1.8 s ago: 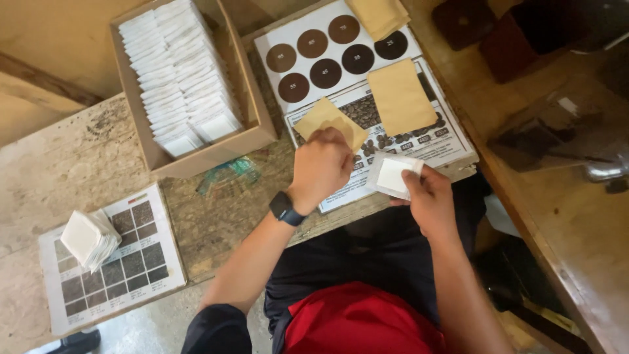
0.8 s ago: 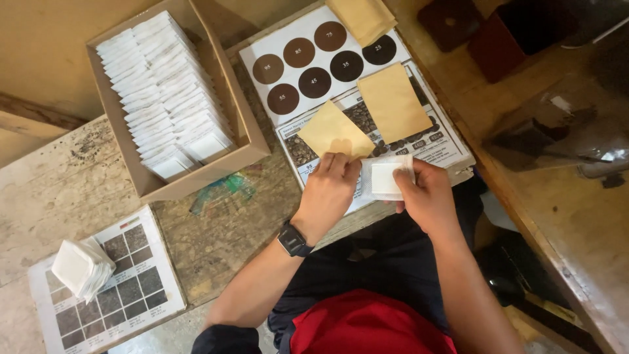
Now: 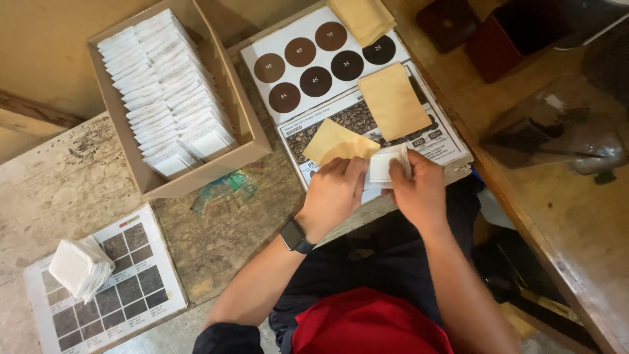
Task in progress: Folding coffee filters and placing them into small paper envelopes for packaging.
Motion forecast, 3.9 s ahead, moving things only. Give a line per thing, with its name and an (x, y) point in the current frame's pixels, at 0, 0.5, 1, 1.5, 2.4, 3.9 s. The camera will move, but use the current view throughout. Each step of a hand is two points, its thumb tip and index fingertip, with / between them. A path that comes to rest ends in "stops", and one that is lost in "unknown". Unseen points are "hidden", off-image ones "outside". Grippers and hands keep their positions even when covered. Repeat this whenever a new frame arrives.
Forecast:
small tan paper envelope: (340, 148) (344, 156) (346, 162) (344, 164) (353, 177) (358, 186)
white coffee filter: (388, 165) (393, 171) (399, 171) (392, 165) (401, 166) (396, 170)
left hand: (358, 169)/(360, 171) (365, 176)/(364, 179) (370, 180)/(369, 184) (366, 181)/(367, 184) (374, 204)/(381, 151) (381, 192)/(382, 152)
right hand: (393, 162)/(385, 169) (379, 173)/(389, 165) (384, 173)/(398, 169) (376, 167)/(394, 158) (385, 166)/(399, 160) (383, 171)/(394, 161)

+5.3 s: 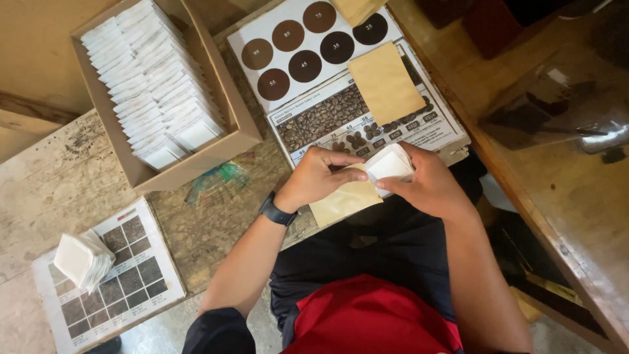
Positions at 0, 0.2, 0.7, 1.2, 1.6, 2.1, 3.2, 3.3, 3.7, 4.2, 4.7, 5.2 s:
left hand: (366, 177)/(367, 161) (367, 176)/(368, 161) (368, 178)/(370, 162) (368, 179)/(371, 162) (368, 175)/(369, 161) (365, 169)/(369, 161) (367, 170)/(374, 159) (368, 177)/(377, 177) (370, 183)/(366, 184) (368, 189)/(367, 191) (366, 190)/(366, 193) (367, 183)/(368, 187)

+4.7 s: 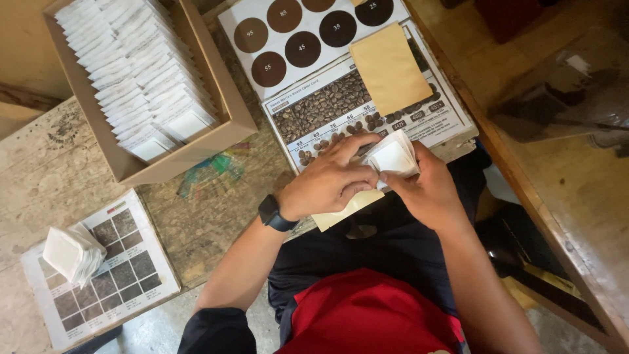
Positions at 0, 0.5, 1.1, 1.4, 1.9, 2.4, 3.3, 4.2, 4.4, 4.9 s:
small tan paper envelope: (346, 201) (346, 202) (348, 176) (344, 178) (345, 183) (342, 183) (321, 132) stops
white coffee filter: (391, 158) (388, 162) (389, 156) (387, 160) (390, 165) (387, 163) (334, 183) stops
left hand: (367, 185)/(366, 188) (368, 178)/(369, 182) (355, 154)/(362, 143) (357, 155)/(369, 144) (355, 160)/(368, 151) (357, 161)/(366, 149) (316, 123)/(350, 118) (324, 132)/(343, 129) (321, 119)/(344, 121) (326, 128)/(348, 123)
right hand: (386, 176)/(394, 156) (382, 173)/(385, 159) (386, 160)/(393, 153) (379, 163)/(383, 154) (373, 174)/(383, 171) (370, 171)/(387, 168) (339, 167)/(334, 164) (348, 166)/(341, 163) (345, 167)/(339, 165) (341, 168)/(332, 168)

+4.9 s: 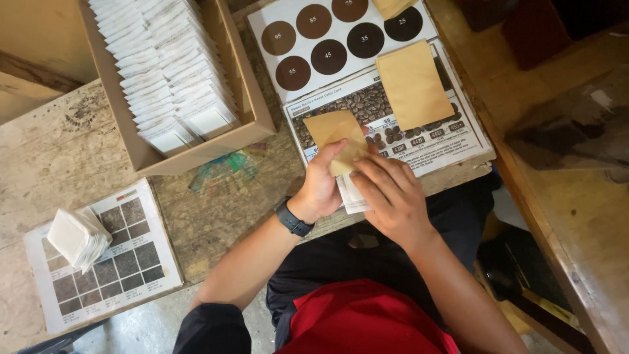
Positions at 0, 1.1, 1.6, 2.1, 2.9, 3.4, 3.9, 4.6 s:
small tan paper envelope: (337, 141) (342, 139) (337, 134) (336, 139) (357, 117) (349, 126) (360, 108) (363, 110)
white coffee filter: (355, 191) (400, 171) (397, 175) (402, 173) (411, 163) (410, 162) (414, 159) (414, 158)
left hand: (345, 135)/(366, 133) (380, 164)/(364, 163) (369, 162)/(364, 166) (374, 161)/(368, 164) (376, 164)/(367, 163) (377, 163)/(374, 167) (376, 161)/(373, 165) (375, 159)/(369, 159)
right hand: (360, 177)/(351, 176) (379, 165)/(390, 174) (375, 168)/(385, 163) (378, 166)/(386, 160) (384, 157)/(395, 154) (382, 155)/(399, 148) (386, 150)/(399, 143) (383, 150)/(399, 142)

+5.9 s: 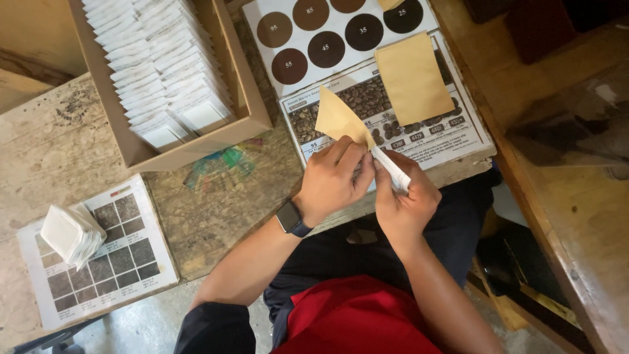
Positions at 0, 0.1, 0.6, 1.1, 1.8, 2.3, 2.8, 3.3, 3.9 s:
small tan paper envelope: (342, 121) (340, 124) (337, 129) (338, 132) (347, 133) (327, 133) (325, 131) (326, 128) (339, 115)
white coffee filter: (390, 169) (388, 170) (395, 172) (394, 173) (378, 174) (352, 183) (351, 186) (346, 186) (374, 171)
left hand: (366, 154)/(363, 156) (365, 155)/(363, 158) (369, 157)/(367, 160) (370, 161)/(369, 163) (331, 133)/(369, 148) (325, 136)/(359, 115) (328, 144)/(362, 109) (331, 149)/(363, 112) (327, 136)/(362, 119)
right hand: (376, 157)/(382, 156) (377, 157)/(379, 157) (377, 161)/(381, 155) (379, 164)/(385, 158) (380, 162)/(375, 157) (352, 176)/(345, 175) (349, 176)/(343, 179) (350, 175)/(340, 174) (367, 157)/(370, 154)

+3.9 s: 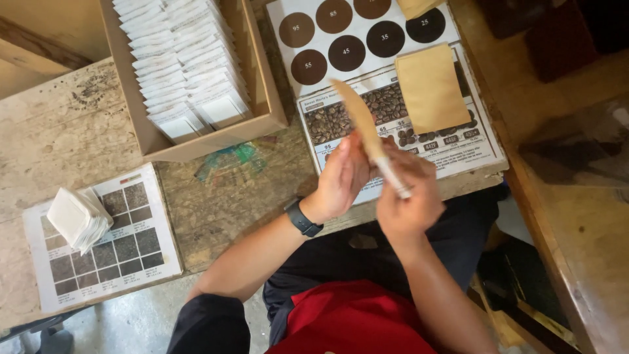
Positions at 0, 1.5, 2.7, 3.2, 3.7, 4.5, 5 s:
small tan paper envelope: (359, 118) (372, 118) (358, 135) (349, 137) (347, 138) (347, 138) (384, 157)
white coffee filter: (391, 176) (421, 162) (374, 190) (369, 189) (369, 188) (382, 170) (423, 171)
left hand: (344, 138)/(380, 123) (386, 168)/(382, 168) (355, 124)/(390, 125) (359, 155)/(389, 123) (354, 159)/(392, 122) (352, 139)/(392, 140) (393, 170)/(393, 145)
right hand: (385, 161)/(388, 159) (409, 150)/(418, 159) (374, 173)/(371, 177) (371, 178)/(360, 182) (369, 176)/(361, 180) (395, 161)/(382, 156) (444, 165)/(421, 160)

